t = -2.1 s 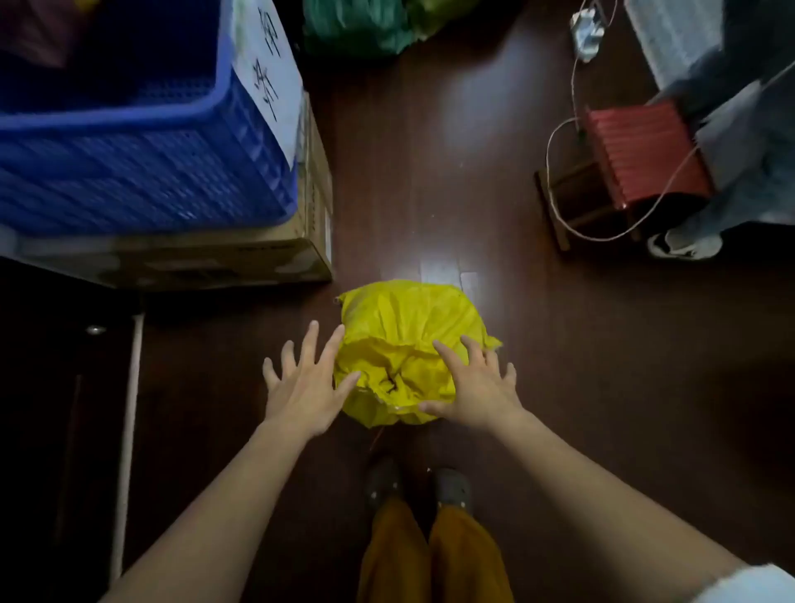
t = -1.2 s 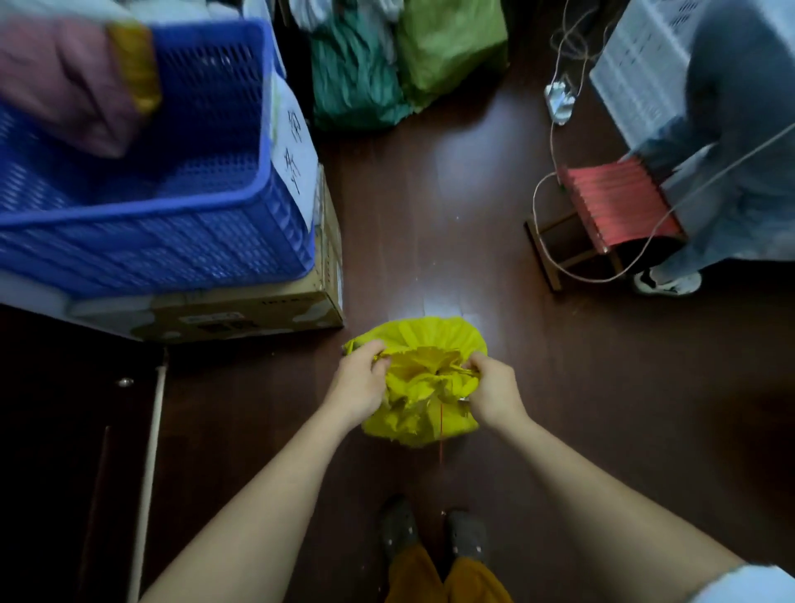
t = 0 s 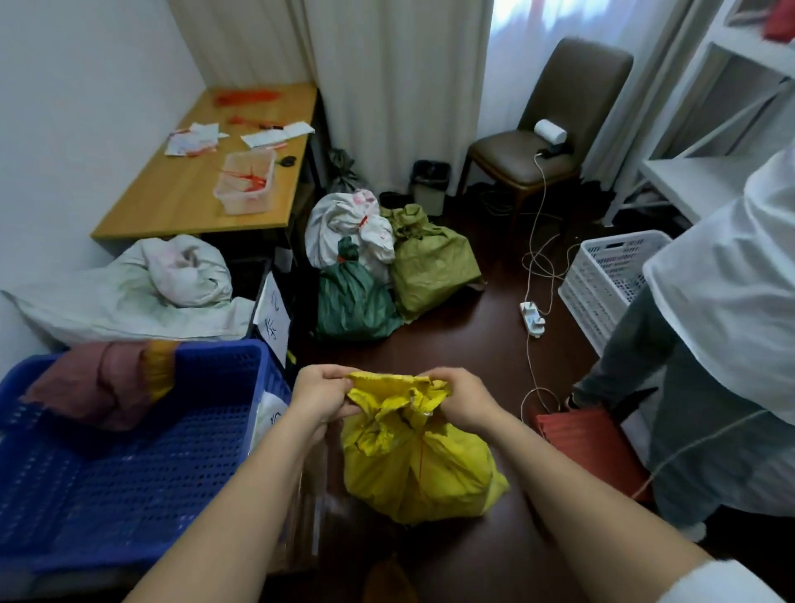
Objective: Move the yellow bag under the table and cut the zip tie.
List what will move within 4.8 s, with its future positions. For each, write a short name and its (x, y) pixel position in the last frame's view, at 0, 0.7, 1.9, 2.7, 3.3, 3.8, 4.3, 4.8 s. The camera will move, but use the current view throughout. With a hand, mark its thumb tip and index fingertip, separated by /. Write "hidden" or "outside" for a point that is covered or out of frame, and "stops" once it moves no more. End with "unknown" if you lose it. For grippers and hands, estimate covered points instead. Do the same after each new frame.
yellow woven bag: (416, 450) (426, 256) (472, 92) (446, 93) (428, 133) (425, 146) (398, 174) (390, 180)
red zip tie: (422, 435) (443, 214) (484, 63) (454, 67) (438, 105) (426, 132) (395, 158) (385, 166)
left hand: (347, 380)/(360, 376) (406, 204)/(408, 194) (453, 53)/(450, 48) (420, 53)/(423, 56) (418, 124)/(418, 128) (405, 136)/(405, 138) (377, 166)/(375, 168) (374, 175)/(372, 167)
right hand: (429, 401)/(417, 377) (460, 193)/(446, 183) (491, 49)/(483, 41) (442, 51)/(442, 54) (431, 113)/(430, 118) (414, 121)/(413, 127) (383, 149)/(376, 150) (376, 162)/(369, 160)

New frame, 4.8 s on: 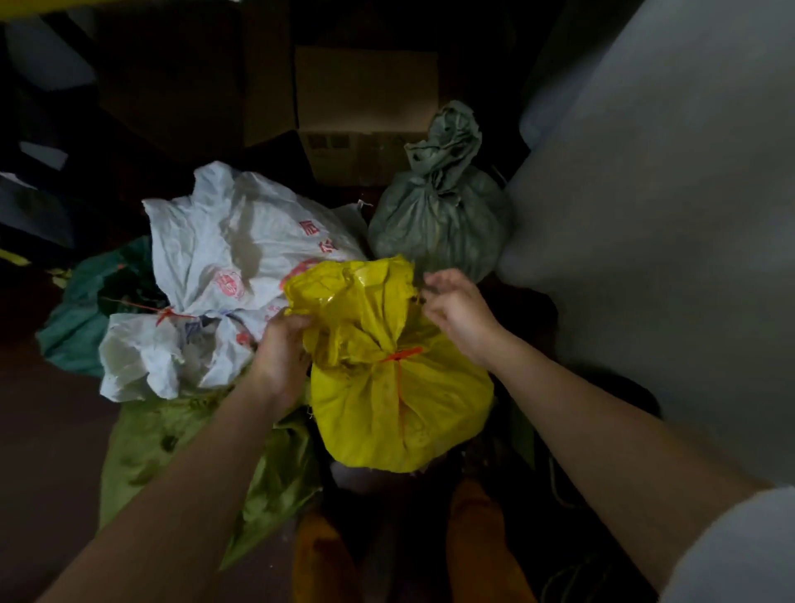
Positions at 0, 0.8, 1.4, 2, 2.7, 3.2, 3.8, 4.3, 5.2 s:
yellow woven bag: (391, 370) (399, 360) (399, 360) (399, 360) (399, 360) (399, 360) (399, 360) (398, 377) (389, 388)
black-handled scissors: outside outside outside outside outside (319, 252) (446, 345) (430, 351) (387, 325)
red zip tie: (401, 356) (410, 361) (410, 361) (410, 361) (410, 361) (410, 361) (410, 361) (403, 377) (365, 379)
left hand: (320, 330)/(328, 320) (376, 366)/(365, 335) (258, 280)/(237, 224) outside outside (213, 269)/(179, 237) (413, 392)/(405, 368) (412, 393)/(396, 368) (360, 388)/(370, 358)
right hand: (428, 311)/(420, 286) (429, 332)/(412, 303) (388, 248)/(379, 199) outside outside (322, 275)/(370, 283) (437, 359)/(450, 363) (422, 364)/(424, 371) (376, 338)/(372, 336)

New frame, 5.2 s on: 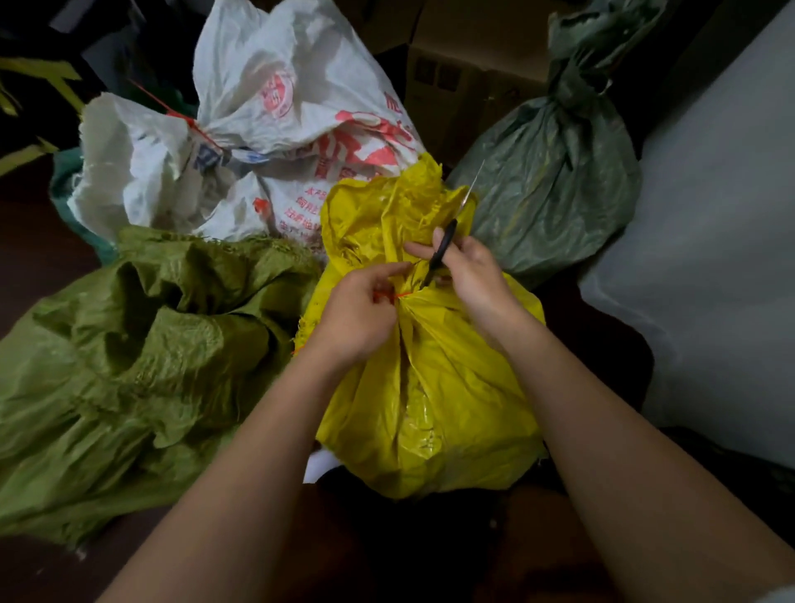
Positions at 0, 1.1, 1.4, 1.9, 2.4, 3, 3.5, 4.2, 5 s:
yellow woven bag: (416, 342) (439, 330) (440, 331) (442, 332) (435, 324) stops
black-handled scissors: (446, 240) (506, 253) (488, 238) (509, 259) (506, 282) (502, 296) (499, 303) (494, 307) (491, 306)
red zip tie: (393, 295) (428, 284) (433, 288) (426, 282) (436, 265) (436, 260) (437, 260) (443, 259) (435, 262)
left hand: (383, 298)/(412, 262) (430, 300)/(432, 247) (423, 311)/(451, 267) (429, 299)/(428, 249) (431, 279)/(422, 238) (433, 268)/(421, 229) (436, 269)/(423, 230) (448, 270)/(441, 235) (435, 271)/(431, 237)
right hand: (430, 232)/(422, 244) (481, 260)/(481, 264) (467, 243)/(462, 247) (491, 261)/(477, 273) (492, 268)/(491, 315) (495, 286)/(497, 334) (482, 294)/(491, 339) (463, 308)/(494, 326) (456, 309)/(486, 340)

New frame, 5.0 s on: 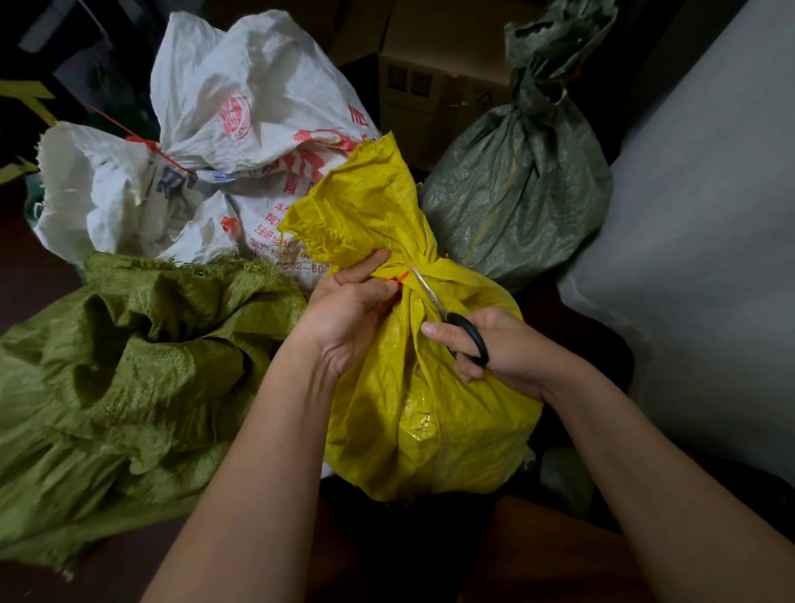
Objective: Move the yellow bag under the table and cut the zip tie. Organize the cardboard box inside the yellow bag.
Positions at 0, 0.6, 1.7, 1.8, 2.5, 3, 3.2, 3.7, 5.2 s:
yellow woven bag: (410, 333) (414, 336) (397, 338) (391, 333) (404, 344) stops
black-handled scissors: (451, 322) (479, 297) (485, 282) (496, 204) hidden hidden hidden outside outside
red zip tie: (400, 277) (399, 275) (284, 265) (231, 223) hidden hidden hidden outside hidden
left hand: (397, 288)/(395, 253) (404, 288)/(390, 249) (305, 259)/(295, 265) (259, 218)/(245, 224) unknown
right hand: (417, 327)/(444, 358) (448, 292)/(453, 314) (462, 279)/(458, 304) (463, 277)/(456, 291) unknown

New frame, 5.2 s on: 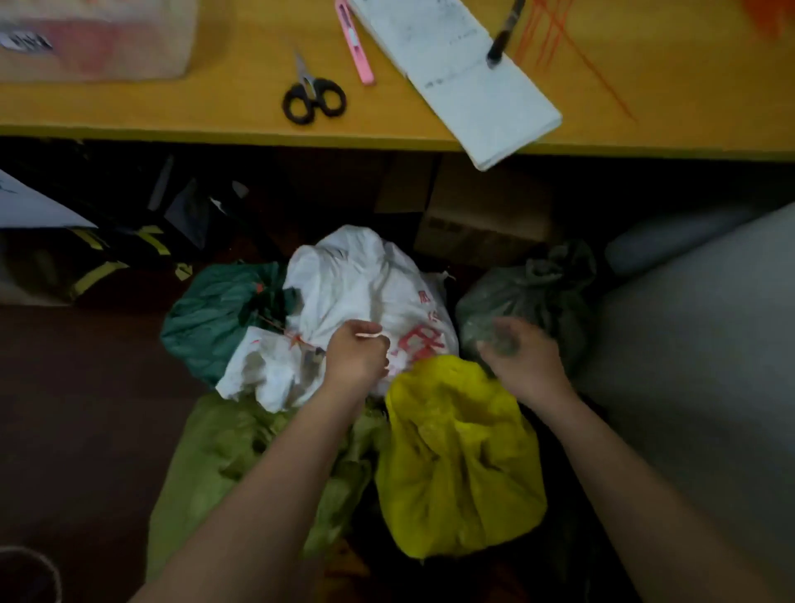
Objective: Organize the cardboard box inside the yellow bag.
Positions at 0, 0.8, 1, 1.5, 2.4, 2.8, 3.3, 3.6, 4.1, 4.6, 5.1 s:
yellow woven bag: (457, 458) (464, 438) (466, 431) (472, 440) (477, 470) (474, 483) (470, 493) (478, 490) (464, 476) (456, 467) (459, 463)
left hand: (382, 339)/(379, 332) (447, 458)/(456, 451) (450, 485)/(446, 476) (464, 487)/(405, 484) (534, 447)/(524, 420) (481, 431)/(496, 427) (484, 411)/(486, 429) (461, 419)/(470, 441) (507, 471)/(449, 442) (539, 551)/(509, 560) (535, 536)/(536, 542)
right hand: (480, 342)/(487, 327) (539, 428)/(526, 421) (551, 433)/(534, 417) (545, 438)/(579, 394) (577, 451)/(577, 433) (590, 460)/(603, 417) (581, 526)/(578, 410) (603, 473)/(603, 463) (564, 465)/(576, 447) (564, 509)/(557, 489) (599, 547)/(566, 519)

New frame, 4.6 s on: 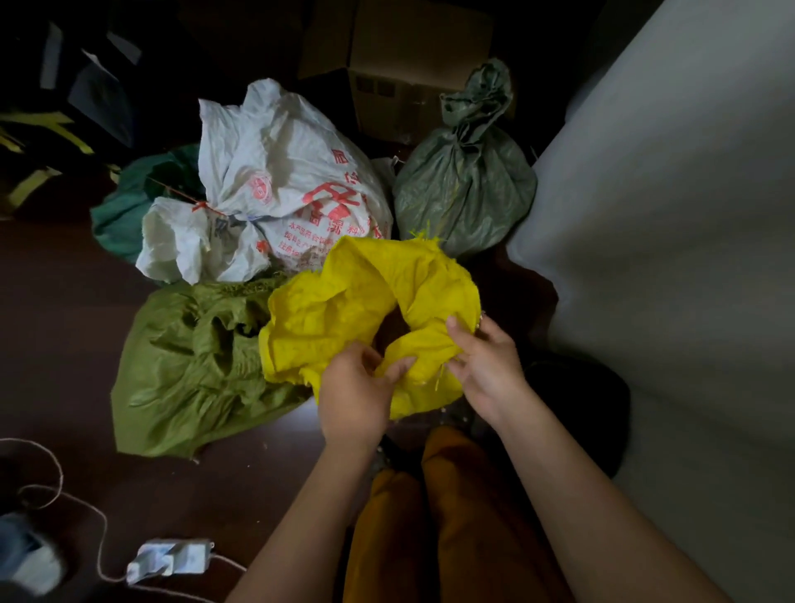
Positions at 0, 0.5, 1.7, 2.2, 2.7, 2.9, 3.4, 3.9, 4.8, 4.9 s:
yellow woven bag: (379, 323) (378, 331) (387, 326) (402, 331) (404, 338) (418, 338) (418, 356) (393, 362) (407, 352) (405, 353)
left hand: (411, 354)/(383, 365) (414, 347)/(424, 358) (416, 337)/(416, 341) (407, 371)/(403, 361) (451, 320)/(447, 280) (449, 305)/(447, 280) (423, 297)/(425, 292) (416, 297)/(413, 292) (408, 278)/(419, 272) (418, 282)/(421, 276)
right hand: (445, 323)/(447, 312) (470, 347)/(450, 335) (476, 333)/(466, 324) (467, 328)/(499, 320) (489, 331)/(493, 321) (492, 336)/(492, 328) (512, 336)/(505, 326) (476, 322)/(477, 328) (476, 303)/(487, 276) (463, 323)/(479, 283)

